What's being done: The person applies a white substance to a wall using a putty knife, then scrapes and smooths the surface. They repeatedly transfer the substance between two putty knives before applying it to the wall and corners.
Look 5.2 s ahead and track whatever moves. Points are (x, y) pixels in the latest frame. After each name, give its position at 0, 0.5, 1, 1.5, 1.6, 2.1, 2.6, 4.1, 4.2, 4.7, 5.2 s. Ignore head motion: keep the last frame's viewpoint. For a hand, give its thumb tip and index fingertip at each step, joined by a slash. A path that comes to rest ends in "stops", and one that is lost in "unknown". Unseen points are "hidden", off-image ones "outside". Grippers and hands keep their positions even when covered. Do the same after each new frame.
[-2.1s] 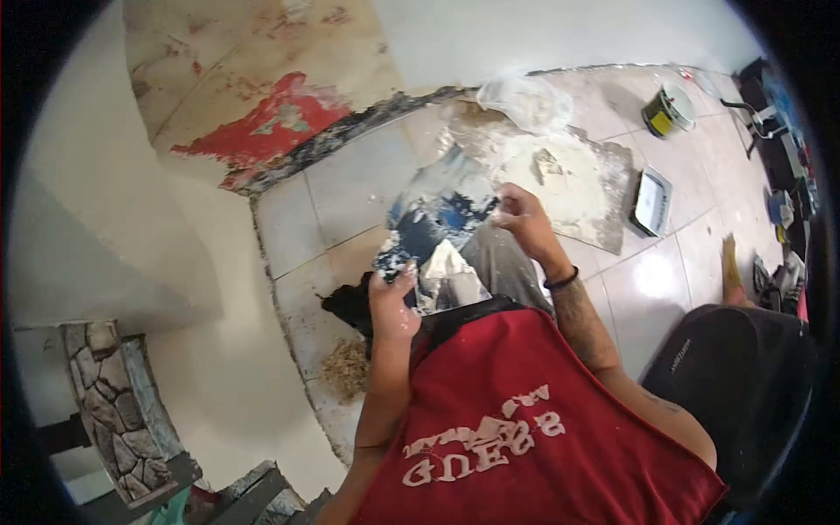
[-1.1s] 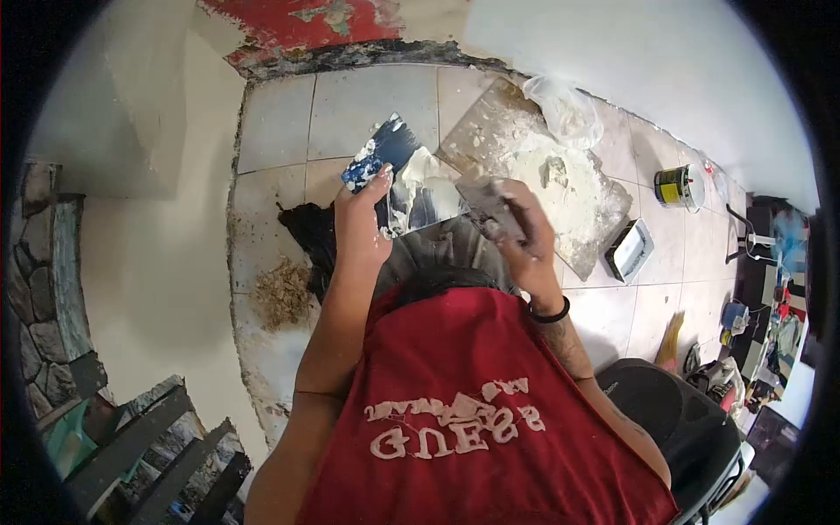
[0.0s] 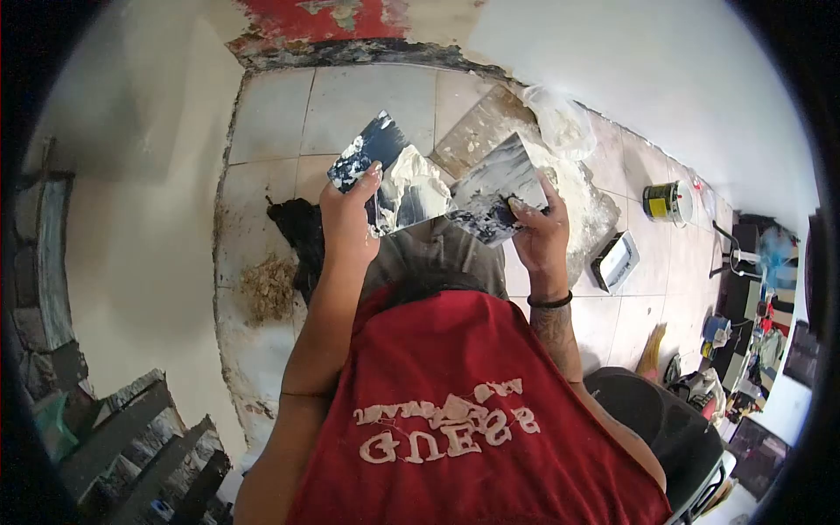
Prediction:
putty knife with dark blue grip: (391, 179) (395, 177) (392, 167) (392, 173) (394, 174) (393, 176) (383, 180) hidden (378, 198) (385, 194) (394, 188)
rectangular plaster-smeared steel scraper: (499, 190) (473, 209) (526, 179) (478, 203) (473, 207) (450, 208) (462, 187) hidden hidden hidden hidden
left hand: (378, 170)/(377, 158) (381, 169)/(379, 157) (373, 160)/(375, 148) (384, 162)/(385, 156) (386, 163)/(387, 155) (390, 162)/(391, 157) (373, 165)/(368, 166) (381, 174)/(371, 175) stops
right hand: (518, 204)/(521, 166) (481, 232)/(467, 196) (557, 204)/(546, 164) (511, 224)/(477, 193) (515, 228)/(468, 195) (491, 223)/(446, 199) (482, 208)/(461, 156) unknown

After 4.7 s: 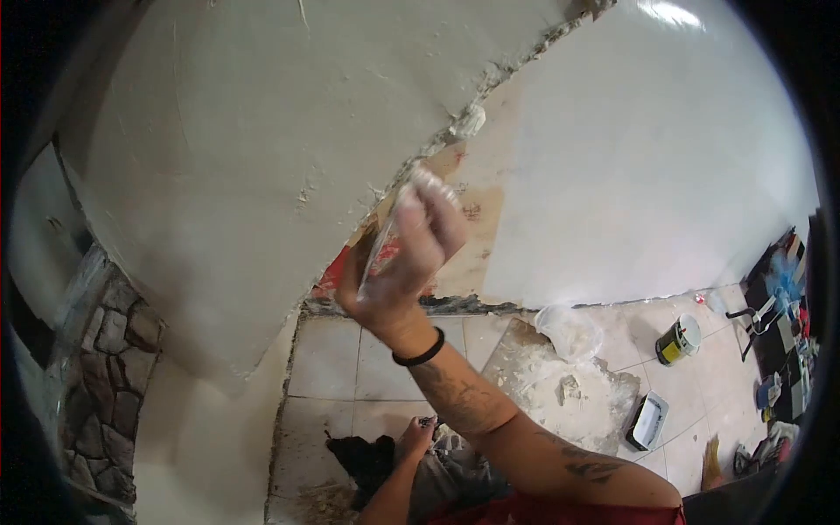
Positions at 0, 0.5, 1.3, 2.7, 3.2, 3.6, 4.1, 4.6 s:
putty knife with dark blue grip: (436, 434) (443, 430) (442, 430) (441, 428) (428, 434) (441, 427) (431, 441) (407, 426)
rectangular plaster-smeared steel scraper: (378, 247) (477, 170) (472, 222) (449, 185) (325, 324) (456, 187) (320, 332) (516, 381)
left hand: (433, 419)/(421, 421) (434, 418)/(423, 418) (433, 418)/(421, 418) (429, 419)/(421, 416) (426, 421)/(419, 417) (428, 417)/(422, 417) (426, 419)/(420, 416) (395, 425)/(388, 409)
right hand: (374, 232)/(405, 196) (448, 213)/(525, 134) (439, 256)/(507, 210) (408, 226)/(485, 145) (323, 321)/(321, 303) (425, 227)/(502, 154) (324, 333)/(314, 316) (553, 393)/(537, 356)

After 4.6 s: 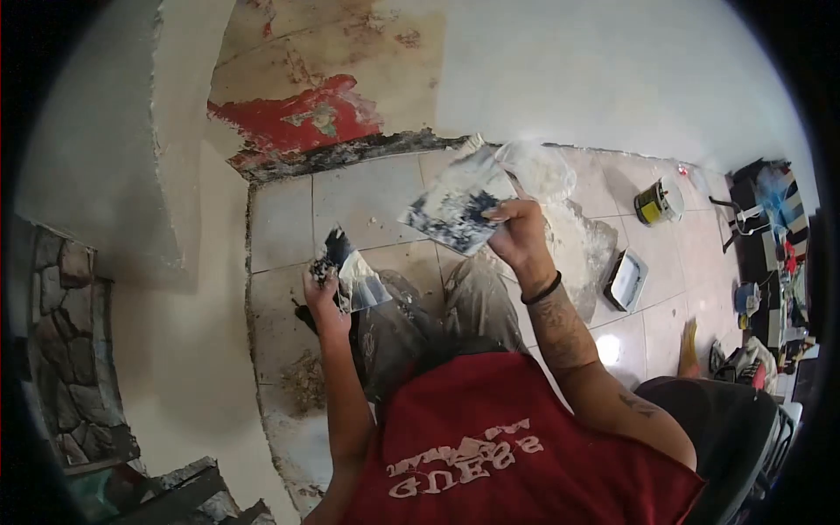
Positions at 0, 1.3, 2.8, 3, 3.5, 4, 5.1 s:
putty knife with dark blue grip: (348, 273) (358, 259) hidden hidden hidden hidden (386, 283)
rectangular plaster-smeared steel scraper: (459, 203) (420, 303) (225, 81) (186, 129) (224, 132) (189, 194) (230, 145)
left hand: (333, 274)/(325, 258) (344, 257)/(328, 250) (376, 269)/(372, 265) (373, 266)/(369, 263) (369, 272)/(376, 269) (376, 275)/(371, 269) (380, 273)/(376, 271)
right hand: (509, 220)/(484, 173) (468, 302)/(426, 287) (211, 119)/(237, 42) (187, 141)/(181, 93) (217, 159)/(227, 113) (192, 201)/(176, 179) (219, 169)/(213, 142)

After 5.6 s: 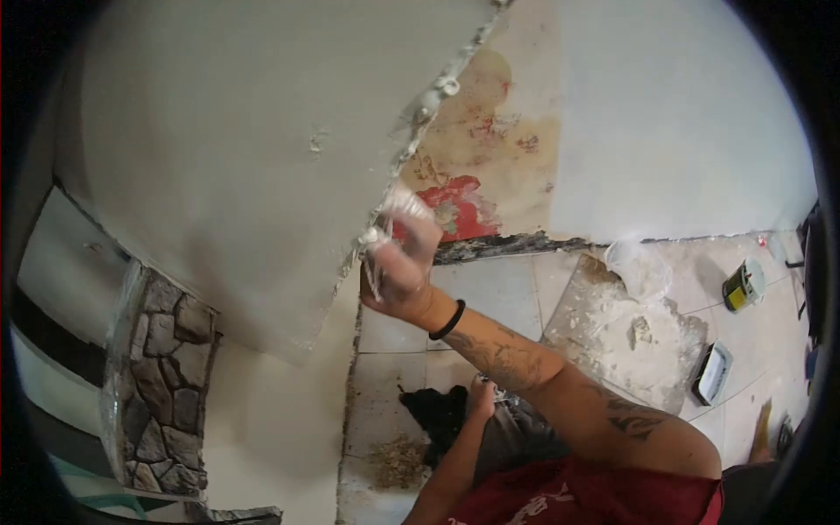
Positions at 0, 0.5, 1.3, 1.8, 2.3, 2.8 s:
putty knife with dark blue grip: (492, 390) (496, 384) (503, 379) (529, 379) (541, 374) (572, 396)
rectangular plaster-smeared steel scraper: (378, 256) (503, 134) (437, 333) (594, 362) (609, 357) (633, 386)
left hand: (489, 373)/(491, 372) (495, 376)/(492, 373) (495, 375)/(493, 369) (515, 375)/(516, 367) (531, 375)/(526, 361) (565, 386)/(568, 382)
right hand: (360, 250)/(360, 242) (453, 155)/(524, 91) (444, 370)/(430, 350) (609, 366)/(609, 332) (624, 369)/(622, 331) (637, 394)/(635, 384)

